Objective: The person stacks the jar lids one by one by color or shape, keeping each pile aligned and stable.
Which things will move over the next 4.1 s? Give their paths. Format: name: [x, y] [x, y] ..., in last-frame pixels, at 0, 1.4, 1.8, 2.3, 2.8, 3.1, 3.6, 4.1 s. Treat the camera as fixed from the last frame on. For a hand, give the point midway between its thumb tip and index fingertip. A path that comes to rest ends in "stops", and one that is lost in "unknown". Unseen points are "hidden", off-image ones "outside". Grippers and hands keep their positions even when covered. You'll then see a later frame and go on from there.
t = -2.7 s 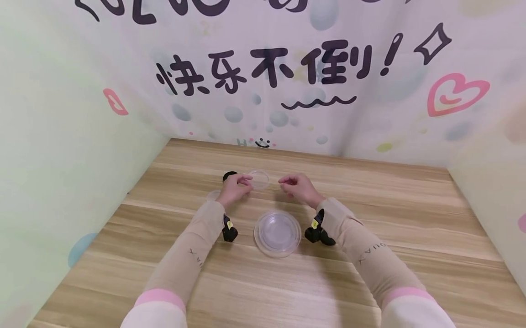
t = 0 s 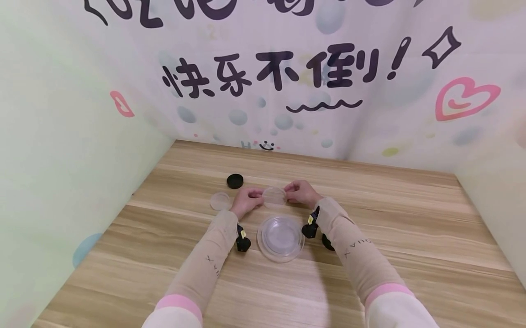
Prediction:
medium clear plastic lid: [274, 197] [284, 197] [284, 205] [281, 220] [282, 229] stops
left hand: [263, 196] [272, 194] [273, 200] [271, 210] [273, 219] stops
right hand: [283, 194] [294, 189] [293, 197] [289, 210] [288, 218] stops

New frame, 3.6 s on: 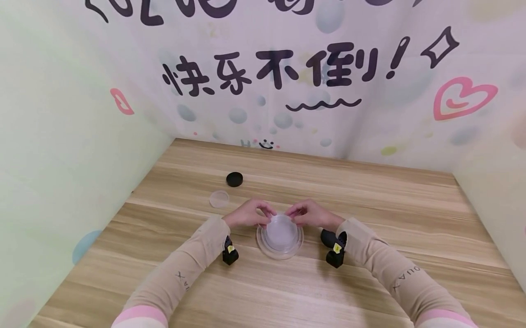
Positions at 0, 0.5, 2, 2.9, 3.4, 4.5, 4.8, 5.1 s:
small clear plastic lid: [219, 199] [219, 199] [219, 199] [219, 199] [219, 199] [220, 198] [226, 189] [236, 182]
left hand: [272, 218] [272, 219] [256, 205] [212, 188] [208, 193] [213, 192] [220, 185] [229, 178]
right hand: [287, 219] [287, 219] [284, 208] [239, 187] [233, 192] [228, 194] [232, 185] [243, 176]

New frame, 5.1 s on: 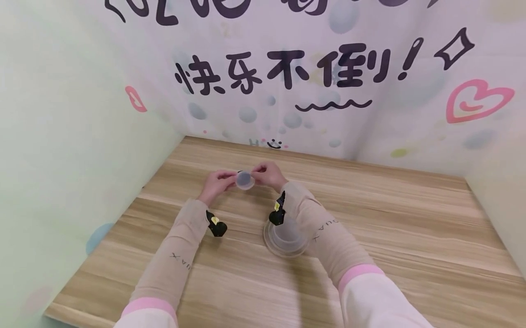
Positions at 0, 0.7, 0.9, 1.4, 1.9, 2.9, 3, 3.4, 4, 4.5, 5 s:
small clear plastic lid: [245, 180] [269, 180] [277, 187] [286, 208] [289, 221] [289, 226] stops
left hand: [238, 176] [261, 177] [269, 182] [278, 201] [281, 212] [283, 216] [283, 217] [283, 216] [283, 212] [278, 198] [258, 179]
right hand: [251, 174] [274, 173] [282, 179] [291, 200] [293, 211] [293, 217] [293, 218] [293, 218] [294, 215] [292, 203] [274, 183]

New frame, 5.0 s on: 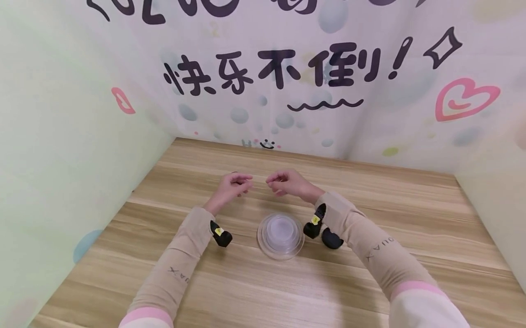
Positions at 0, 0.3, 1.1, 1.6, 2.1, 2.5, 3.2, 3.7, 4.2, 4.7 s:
small black lid: [236, 179] [236, 179] [236, 179] [235, 178] [241, 183] [255, 187] [270, 195] [276, 199] [277, 202] [284, 195]
left hand: [251, 181] [238, 174] [224, 180] [230, 181] [236, 184] [249, 188] [263, 195] [268, 199] [270, 200] [277, 193]
right hand: [267, 184] [255, 171] [247, 178] [245, 179] [249, 183] [261, 186] [278, 193] [283, 198] [280, 198] [289, 189]

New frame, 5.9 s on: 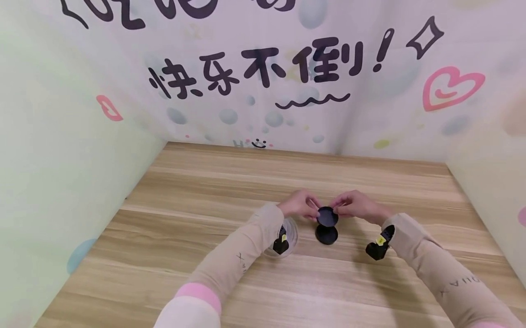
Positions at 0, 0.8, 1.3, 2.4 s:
small black lid: [327, 217] [327, 230] [326, 230] hidden
left hand: [318, 213] [319, 226] [317, 225] unknown
right hand: [331, 209] [331, 223] [330, 223] unknown

